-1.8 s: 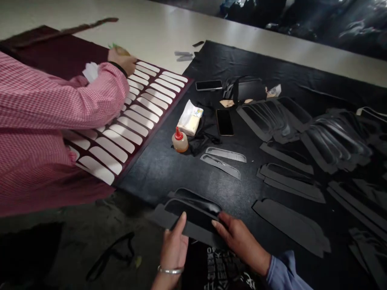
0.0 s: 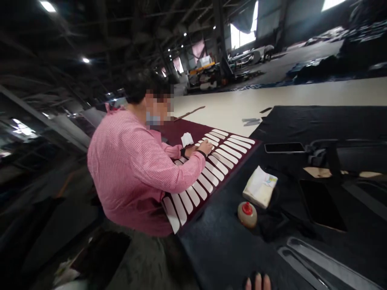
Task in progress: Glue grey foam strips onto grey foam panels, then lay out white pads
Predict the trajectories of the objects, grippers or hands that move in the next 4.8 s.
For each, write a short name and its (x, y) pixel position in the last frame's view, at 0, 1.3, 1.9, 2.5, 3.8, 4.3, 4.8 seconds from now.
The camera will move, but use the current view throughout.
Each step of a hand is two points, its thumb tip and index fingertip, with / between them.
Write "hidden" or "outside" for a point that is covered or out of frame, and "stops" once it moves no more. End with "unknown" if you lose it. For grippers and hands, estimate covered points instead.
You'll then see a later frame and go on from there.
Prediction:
glossy dark grey foam strip: (305, 272) (305, 272) (305, 272) outside outside hidden hidden

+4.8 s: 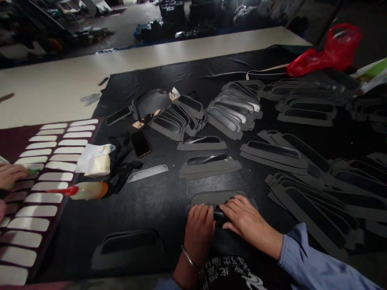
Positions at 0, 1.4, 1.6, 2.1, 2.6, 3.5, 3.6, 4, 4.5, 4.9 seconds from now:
glossy dark grey foam strip: (218, 213) (215, 201) (215, 201) (215, 201) (219, 200) (216, 199) stops
left hand: (211, 218)/(214, 209) (204, 215)/(204, 203) (204, 215)/(206, 202) (203, 216)/(210, 203) (204, 215)/(211, 202) (206, 213)/(217, 200) (206, 213)/(218, 200) (205, 214)/(218, 200) (206, 214)/(218, 200) (210, 214)/(218, 199)
right hand: (224, 223)/(219, 210) (222, 205)/(219, 198) (223, 207)/(219, 197) (223, 205)/(220, 199) (244, 202)/(245, 204) (242, 201)/(242, 204) (242, 201)/(242, 205) (243, 202)/(243, 205) (221, 183)/(215, 178) (215, 185)/(209, 177)

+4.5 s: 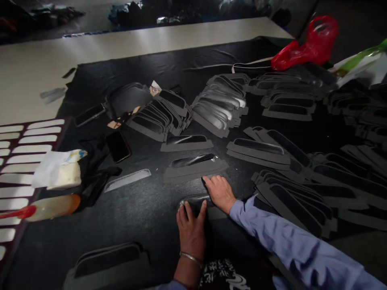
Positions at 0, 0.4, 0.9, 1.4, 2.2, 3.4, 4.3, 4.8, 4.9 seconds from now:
glossy dark grey foam strip: (203, 201) (202, 204) (204, 203) (206, 201) (204, 200) (203, 204) (160, 220) (110, 252) (114, 251)
grey foam panel: (209, 209) (209, 210) (210, 209) (209, 209) (204, 207) (205, 212) (161, 228) (115, 258) (118, 259)
left hand: (193, 220)/(205, 204) (196, 220)/(204, 203) (194, 219)/(204, 203) (193, 220)/(204, 204) (177, 218)/(175, 207) (191, 224)/(194, 211) outside (76, 269)/(65, 258) (93, 253)/(80, 243)
right hand: (207, 186)/(202, 181) (202, 189)/(195, 181) (223, 192)/(217, 183) (231, 216)/(222, 202) (226, 210)/(228, 200) (210, 181)/(207, 172) (161, 251)/(154, 223) (106, 271)/(99, 250) (104, 269)/(97, 248)

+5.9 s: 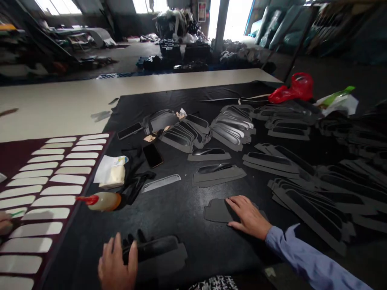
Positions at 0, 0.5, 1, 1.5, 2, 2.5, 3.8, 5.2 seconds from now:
glossy dark grey foam strip: (161, 183) (161, 183) (159, 183) (164, 197) (206, 230) (205, 220) (202, 214) (209, 215)
grey foam panel: (229, 211) (209, 219) (195, 218) (201, 222) (201, 222) (205, 220) (203, 219) (209, 221)
left hand: (133, 245)/(119, 232) (187, 229)/(185, 215) (181, 227)/(180, 214) (173, 214)/(173, 207) (194, 241)/(200, 227) (196, 238)/(194, 221) (194, 225)/(196, 213) (195, 228)/(206, 217)
right hand: (231, 221)/(226, 201) (222, 179)/(219, 173) (170, 183)/(169, 178) (178, 204)/(178, 202) (209, 251)/(202, 242) (219, 227)/(215, 217) (211, 219)/(209, 212) (234, 217)/(234, 222)

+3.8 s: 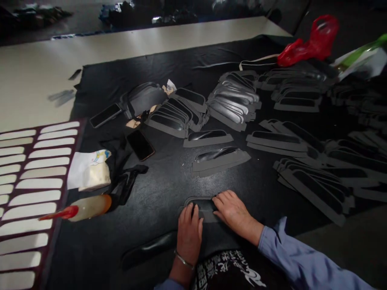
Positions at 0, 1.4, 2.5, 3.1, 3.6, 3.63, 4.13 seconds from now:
glossy dark grey foam strip: (206, 205) (214, 205) (206, 193) (207, 205) (206, 208) (206, 207) (209, 229)
grey foam panel: (207, 211) (213, 211) (205, 199) (208, 212) (206, 214) (206, 214) (209, 233)
left hand: (198, 218)/(199, 206) (199, 219)/(210, 208) (204, 200)/(201, 189) (184, 207)/(173, 193) (192, 228)/(191, 219) (192, 228)/(190, 219) (189, 230)/(189, 221)
right hand: (216, 210)/(213, 203) (239, 205)/(239, 209) (207, 195)/(206, 190) (215, 183)/(209, 184) (220, 223)/(212, 202) (220, 223)/(212, 202) (229, 247)/(221, 214)

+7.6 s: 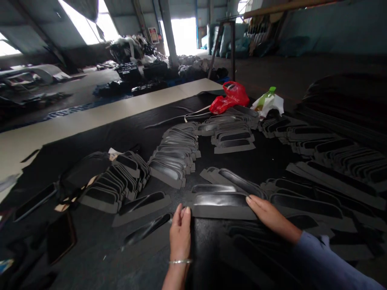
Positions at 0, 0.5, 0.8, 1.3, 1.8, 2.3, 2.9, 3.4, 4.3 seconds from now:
glossy dark grey foam strip: (221, 199) (209, 193) (214, 191) (233, 174) (224, 171) (226, 170) hidden hidden (156, 224)
grey foam panel: (221, 206) (208, 200) (211, 196) (231, 181) (222, 177) (224, 176) hidden hidden (156, 231)
small stack of grey foam panels with strips: (218, 190) (220, 187) (222, 185) (224, 183) (216, 178) (216, 174) hidden hidden (155, 234)
left hand: (188, 210)/(183, 207) (211, 212)/(204, 209) (215, 210)/(204, 205) (237, 200)/(222, 193) (233, 186)/(222, 179) (228, 180)/(218, 174) unknown
right hand: (246, 201)/(244, 207) (209, 204)/(208, 186) (213, 198)/(214, 190) (233, 181)/(235, 168) (224, 181)/(230, 178) (213, 169)/(211, 158) unknown

